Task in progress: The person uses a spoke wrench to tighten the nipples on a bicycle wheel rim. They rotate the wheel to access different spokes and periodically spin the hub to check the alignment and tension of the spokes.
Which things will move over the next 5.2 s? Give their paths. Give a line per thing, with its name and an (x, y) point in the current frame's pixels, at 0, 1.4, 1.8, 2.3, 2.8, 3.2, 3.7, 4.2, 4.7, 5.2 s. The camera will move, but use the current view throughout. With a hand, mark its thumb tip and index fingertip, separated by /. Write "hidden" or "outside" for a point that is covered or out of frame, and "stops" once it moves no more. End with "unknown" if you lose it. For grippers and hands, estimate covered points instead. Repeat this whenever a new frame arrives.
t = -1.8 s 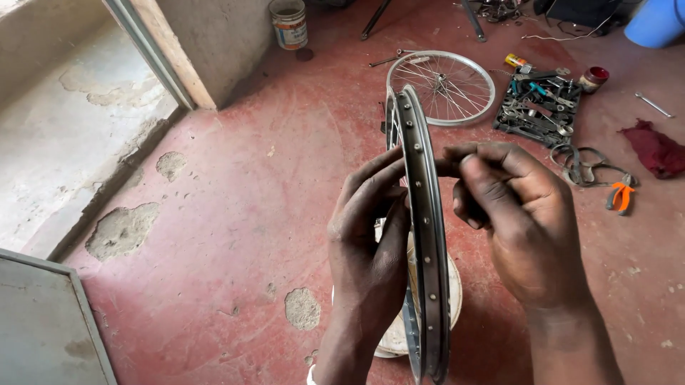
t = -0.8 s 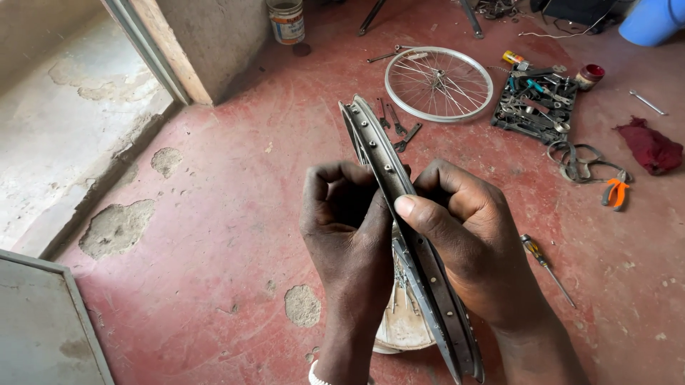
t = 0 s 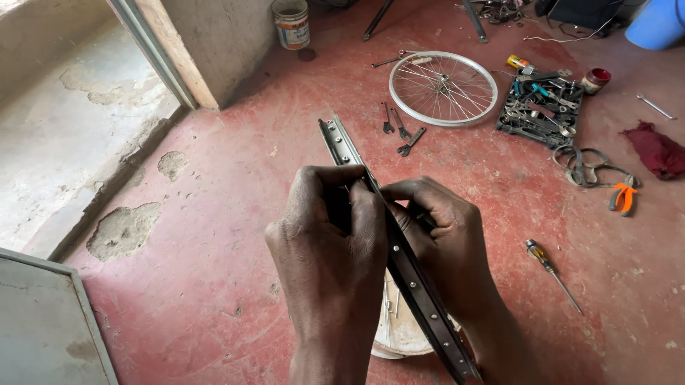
black-rimmed bicycle wheel: (396, 248) (394, 252) (398, 256) (400, 253) (420, 241) (392, 232) (342, 256) (335, 275) (339, 283) (341, 285)
round metal spoke wrench: (423, 219) (421, 218) (420, 221) (425, 216) (472, 205) (524, 212) (478, 212) (457, 227) stops
left hand: (360, 191)/(361, 182) (355, 197)/(355, 180) (355, 195)/(345, 177) (330, 183)/(332, 168) (414, 220)/(419, 201) (407, 212)/(412, 206) (376, 238)/(385, 241) (371, 256)/(379, 260) (370, 260)/(380, 262) (374, 261)/(381, 263)
right hand: (385, 214)/(377, 203) (383, 213)/(373, 202) (383, 219)/(372, 208) (389, 213)/(379, 200) (435, 198)/(415, 175) (517, 154)/(494, 136) (439, 214)/(438, 205) (428, 235)/(421, 224) (423, 236)/(419, 220) (424, 238)/(421, 226)

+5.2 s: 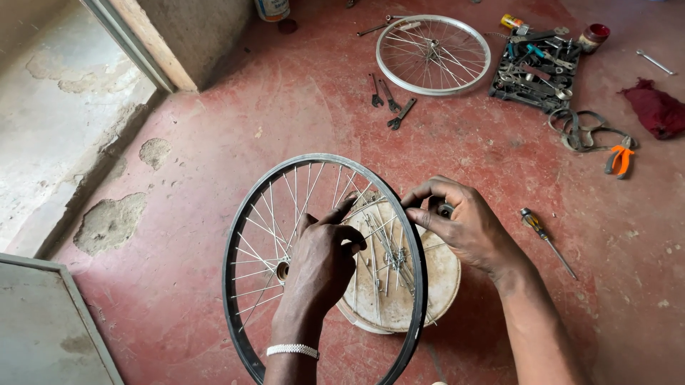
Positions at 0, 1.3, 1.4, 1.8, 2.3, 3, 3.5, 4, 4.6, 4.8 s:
black-rimmed bicycle wheel: (324, 274) (343, 281) (352, 283) (371, 282) (360, 277) (347, 280) (369, 244) (401, 231) (372, 203) (367, 198)
round metal spoke wrench: (443, 210) hidden hidden hidden hidden hidden hidden hidden (431, 229) (426, 228)
left hand: (358, 247)/(366, 248) (358, 233)/(354, 225) (365, 235)/(360, 224) (327, 222)/(344, 199) (313, 215)/(321, 192) (321, 221)/(315, 178) (239, 230)/(261, 252) (284, 209)/(295, 242) (258, 207)/(272, 235) (252, 205)/(266, 233)
right hand: (409, 221)/(406, 208) (410, 196)/(392, 200) (394, 206)/(380, 197) (400, 189)/(390, 197) (385, 196)/(370, 204) (430, 188)/(458, 214) (480, 174)/(476, 208) (448, 181)/(444, 201) (423, 191)/(427, 199) (418, 190)/(417, 198)

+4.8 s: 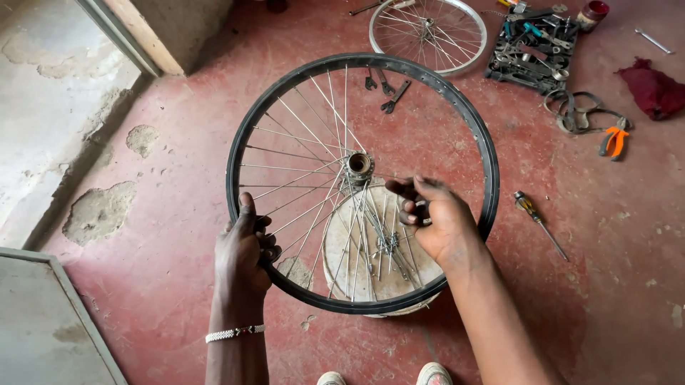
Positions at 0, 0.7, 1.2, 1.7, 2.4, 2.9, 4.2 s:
black-rimmed bicycle wheel: (362, 182) (405, 252) (387, 204) (398, 207) (408, 199) (420, 192) (401, 199)
left hand: (243, 191)/(259, 219) (308, 199)/(306, 224) (273, 193)/(279, 221) (278, 192)/(283, 221) (276, 187)/(282, 216) stops
right hand: (414, 173)/(413, 181) (435, 198)/(427, 207) (418, 151)/(411, 163) (411, 196)/(393, 199) (414, 235)/(415, 236) (432, 233)/(432, 235) (398, 265)/(399, 273)

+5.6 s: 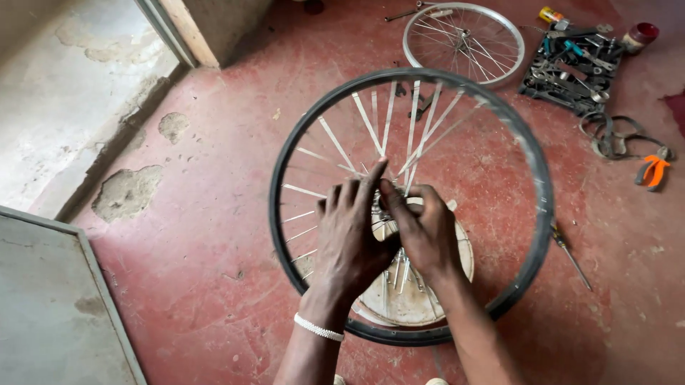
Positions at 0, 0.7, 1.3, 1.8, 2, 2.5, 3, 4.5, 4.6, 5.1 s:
black-rimmed bicycle wheel: (409, 205) (398, 229) (402, 232) (409, 238) (411, 237) (418, 239) (433, 247) (441, 252) (441, 253) (447, 253)
round metal spoke wrench: hidden (465, 187) (485, 173) (485, 169) (485, 165) (485, 160) (487, 158) (490, 169) (503, 158) (507, 162)
left hand: (395, 234)/(382, 160) (397, 237)/(387, 193) (403, 239)/(393, 209) (412, 241)/(400, 213) (410, 241)/(398, 216) (408, 254)/(398, 233) (422, 254)/(410, 232) (425, 261)/(414, 242) stops
right hand: (386, 188)/(398, 202) (475, 178)/(475, 183) (504, 167)/(495, 166) (497, 170)/(495, 170) (494, 169)/(492, 165) (490, 166)/(490, 165) (496, 165)/(489, 160) (504, 157)/(493, 159) (502, 158)/(492, 161) (532, 172)/(500, 165)

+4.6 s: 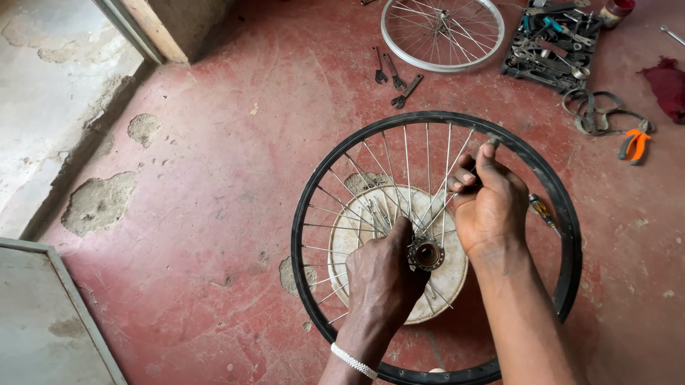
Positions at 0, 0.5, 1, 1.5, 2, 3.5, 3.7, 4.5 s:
black-rimmed bicycle wheel: (432, 250) (438, 250) (437, 251) (440, 252) (440, 253) (430, 258) (433, 264) (441, 263)
round metal spoke wrench: (490, 148) (494, 151) (489, 147) (490, 147) (496, 151) (487, 166) (502, 178) (492, 170)
left hand: (418, 261)/(405, 241) (420, 262)/(407, 240) (421, 261)/(409, 238) (424, 262)/(410, 244) (424, 263)/(412, 245) (426, 267)/(407, 243) (427, 270)/(409, 253) (428, 272)/(407, 256)
right hand: (489, 148)/(480, 151) (519, 161)/(487, 155) (512, 153)/(486, 147) (505, 160)/(490, 152) (495, 166)/(495, 152) (489, 175)/(487, 164) (489, 195)/(496, 179) (512, 177)/(503, 171)

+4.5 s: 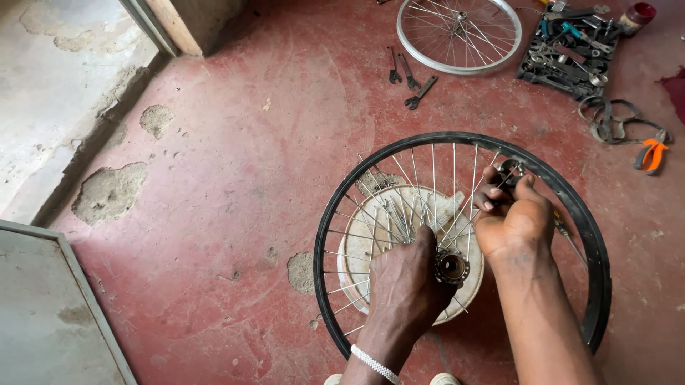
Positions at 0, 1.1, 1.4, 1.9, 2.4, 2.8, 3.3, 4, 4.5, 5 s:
black-rimmed bicycle wheel: (458, 264) (418, 229) (427, 260) (441, 270) (434, 272) (435, 272) (425, 268) (430, 266) stops
round metal spoke wrench: (511, 172) (525, 196) (506, 196) (492, 179) (485, 186) (484, 184) (477, 183) (480, 180) (476, 177) (483, 173)
left hand: (445, 273)/(424, 256) (463, 264)/(438, 176) (458, 236)/(418, 187) (433, 227)/(424, 264) (415, 229)/(416, 268) (420, 228)/(415, 262) (417, 225)/(412, 260) stops
right hand: (531, 180)/(522, 173) (519, 204)/(525, 191) (502, 206)/(512, 194) (493, 185)/(494, 180) (510, 187)/(488, 184) (490, 188)/(489, 183) (494, 184)/(490, 182) (481, 187)/(480, 176) (487, 166)/(474, 169) (481, 192)/(477, 176)

